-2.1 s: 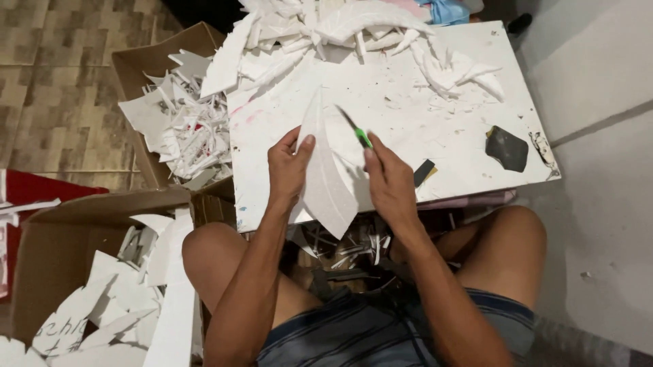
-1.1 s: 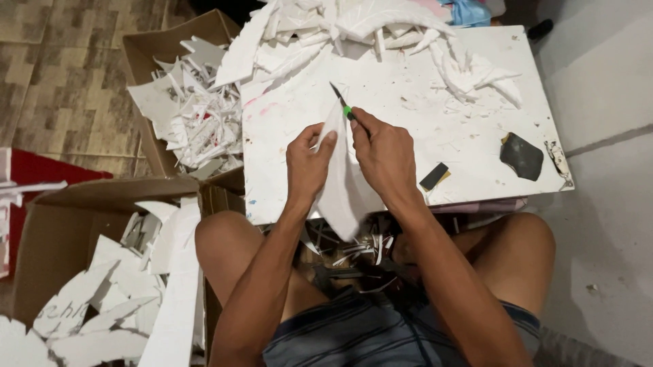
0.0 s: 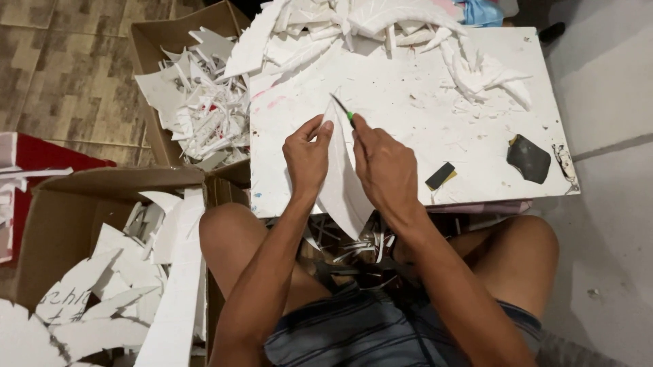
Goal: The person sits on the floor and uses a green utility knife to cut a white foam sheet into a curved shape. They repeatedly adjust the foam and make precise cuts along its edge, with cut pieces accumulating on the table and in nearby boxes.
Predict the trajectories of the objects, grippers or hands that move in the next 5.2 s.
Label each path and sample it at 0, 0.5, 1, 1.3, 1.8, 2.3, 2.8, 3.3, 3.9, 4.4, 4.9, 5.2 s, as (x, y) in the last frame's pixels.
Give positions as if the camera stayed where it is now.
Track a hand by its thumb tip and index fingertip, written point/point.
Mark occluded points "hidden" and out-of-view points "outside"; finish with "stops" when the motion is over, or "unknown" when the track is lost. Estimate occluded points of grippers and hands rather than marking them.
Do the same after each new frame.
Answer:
white foam leaf-shaped piece: (341, 173) (338, 175) (347, 179) (360, 161) (349, 152) (342, 153) (347, 148) (354, 162) (365, 141) (351, 134) (346, 127) (344, 132)
green utility knife: (352, 119) (345, 121) (373, 160) (389, 133) (365, 124) (350, 134) (359, 122) (374, 91) (409, 122) (355, 119) (350, 142) (355, 125)
left hand: (327, 125)/(322, 116) (331, 127)/(327, 118) (333, 126)/(325, 118) (345, 132)/(340, 122) (338, 129)/(330, 115) (335, 129)/(327, 117) (335, 128)/(329, 116) (342, 135)/(335, 123) (349, 133)/(344, 122) (342, 130)/(339, 116) (336, 129)/(332, 117) (336, 127)/(332, 116)
right hand: (359, 135)/(354, 118) (352, 144)/(348, 122) (359, 163)/(380, 143) (379, 143)/(388, 128) (371, 136)/(367, 121) (356, 145)/(354, 130) (364, 141)/(359, 121) (379, 121)/(376, 89) (396, 131)/(410, 114) (362, 133)/(359, 119) (357, 156)/(354, 141) (360, 149)/(356, 127)

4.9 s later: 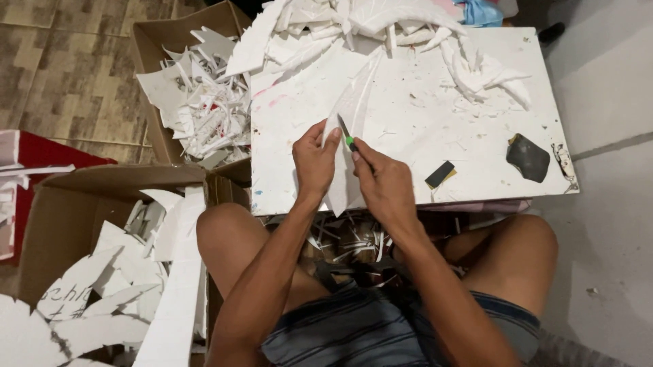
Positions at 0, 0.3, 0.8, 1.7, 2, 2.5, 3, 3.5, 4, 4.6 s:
white foam leaf-shaped piece: (347, 127) (345, 132) (345, 129) (356, 135) (352, 137) (355, 147) (357, 137) stops
green utility knife: (351, 143) (356, 126) (348, 124) (364, 121) (361, 133) (401, 100) (369, 132) (361, 133) (372, 123) (368, 138)
right hand: (358, 157)/(355, 141) (361, 149)/(358, 127) (356, 153)/(350, 127) (369, 132)/(368, 116) (365, 144)/(364, 130) (400, 113)/(404, 96) (374, 144)/(372, 129) (370, 143)/(365, 133) (379, 141)/(375, 123) (378, 149)/(369, 137)

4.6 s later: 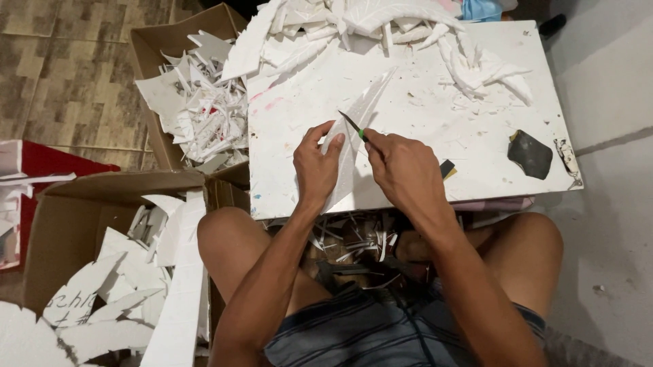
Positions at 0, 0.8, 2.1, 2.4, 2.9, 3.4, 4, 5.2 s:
white foam leaf-shaped piece: (350, 136) (354, 144) (352, 122) (350, 124) (351, 119) (356, 132) (369, 108) (360, 112)
green utility knife: (363, 136) (397, 148) (350, 141) (370, 128) (350, 133) (410, 95) (393, 124) (360, 148)
right hand: (374, 147)/(365, 134) (383, 149)/(392, 146) (354, 151)/(353, 139) (372, 151)/(370, 132) (355, 161)/(352, 134) (402, 115)/(410, 98) (385, 132)/(388, 121) (364, 165)/(362, 144)

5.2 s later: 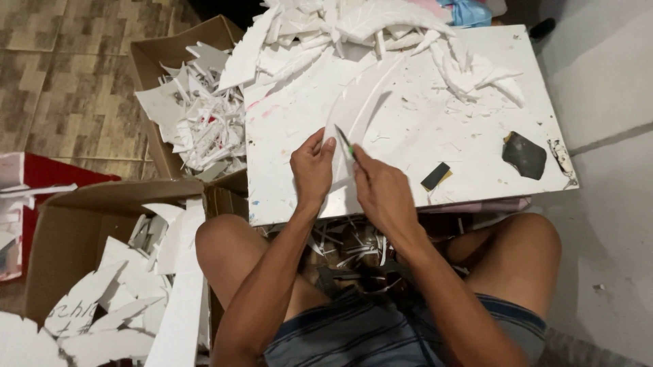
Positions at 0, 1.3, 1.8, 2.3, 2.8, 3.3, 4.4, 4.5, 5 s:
white foam leaf-shaped piece: (353, 114) (361, 108) (361, 103) (365, 103) (355, 105) (360, 99) (360, 97) (367, 92) (366, 91)
green utility knife: (352, 150) (392, 133) (373, 136) (347, 133) (350, 141) (349, 133) (378, 132) (375, 137) (347, 142)
left hand: (329, 138)/(324, 127) (335, 139)/(328, 130) (338, 140)/(331, 129) (337, 143)/(332, 131) (337, 141)/(335, 133) (332, 142)/(329, 132) (343, 151)/(334, 132) (340, 148)/(331, 132) (334, 145)/(326, 133)
right hand: (357, 166)/(354, 145) (379, 141)/(393, 132) (371, 148)/(374, 135) (351, 151)/(349, 131) (355, 157)/(353, 140) (357, 159)/(352, 134) (379, 145)/(380, 136) (376, 152)/(376, 141) (352, 156)/(351, 140)

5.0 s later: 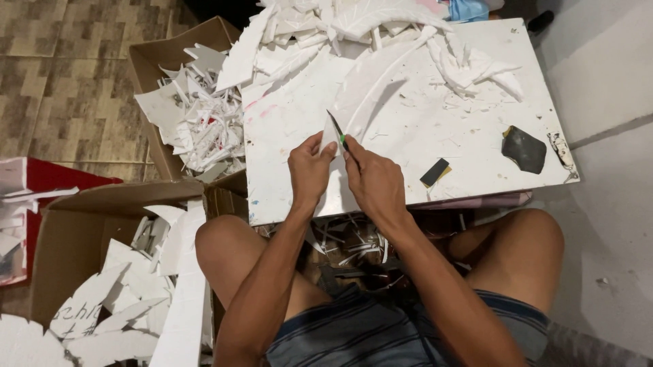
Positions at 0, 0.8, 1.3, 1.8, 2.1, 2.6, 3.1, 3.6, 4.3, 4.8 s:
white foam leaf-shaped piece: (362, 90) (357, 88) (355, 101) (369, 95) (374, 92) (372, 93) (380, 93) (376, 91) (371, 89) (377, 95)
green utility knife: (344, 141) (341, 134) (335, 131) (372, 133) (365, 130) (349, 136) (346, 141) (346, 127) (356, 127) (365, 126)
right hand: (349, 154)/(347, 138) (347, 158)/(340, 135) (345, 161)/(341, 131) (372, 149)/(374, 131) (368, 145)/(367, 128) (356, 151)/(353, 136) (355, 155)/(351, 142) (350, 145)/(346, 128) (364, 145)/(362, 129) (370, 140)/(369, 124)

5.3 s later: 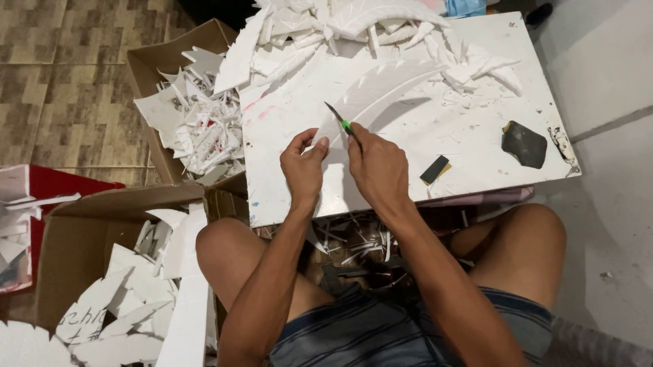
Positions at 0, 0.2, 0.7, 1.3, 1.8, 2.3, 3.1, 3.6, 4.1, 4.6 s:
white foam leaf-shaped piece: (370, 91) (368, 90) (369, 90) (367, 98) (360, 99) (354, 99) (355, 61) (357, 95) (327, 154) (317, 154)
green utility knife: (346, 125) (339, 137) (358, 116) (333, 143) (344, 147) (332, 136) (410, 112) (392, 136) (368, 137) (323, 117)
left hand: (324, 140)/(317, 131) (321, 139)/(313, 130) (317, 140)/(309, 128) (317, 139)/(310, 127) (319, 136)/(311, 125) (320, 135)/(312, 124) (325, 141)/(315, 137) (328, 132)/(319, 127) (309, 129)/(303, 120) (309, 127)/(302, 120)
right hand: (352, 140)/(352, 129) (346, 149)/(345, 138) (360, 135)/(357, 119) (340, 155)/(337, 142) (352, 165)/(347, 150) (341, 164)/(335, 137) (391, 119)/(403, 118) (370, 151)/(383, 144) (373, 152)/(370, 137) (332, 136)/(329, 116)

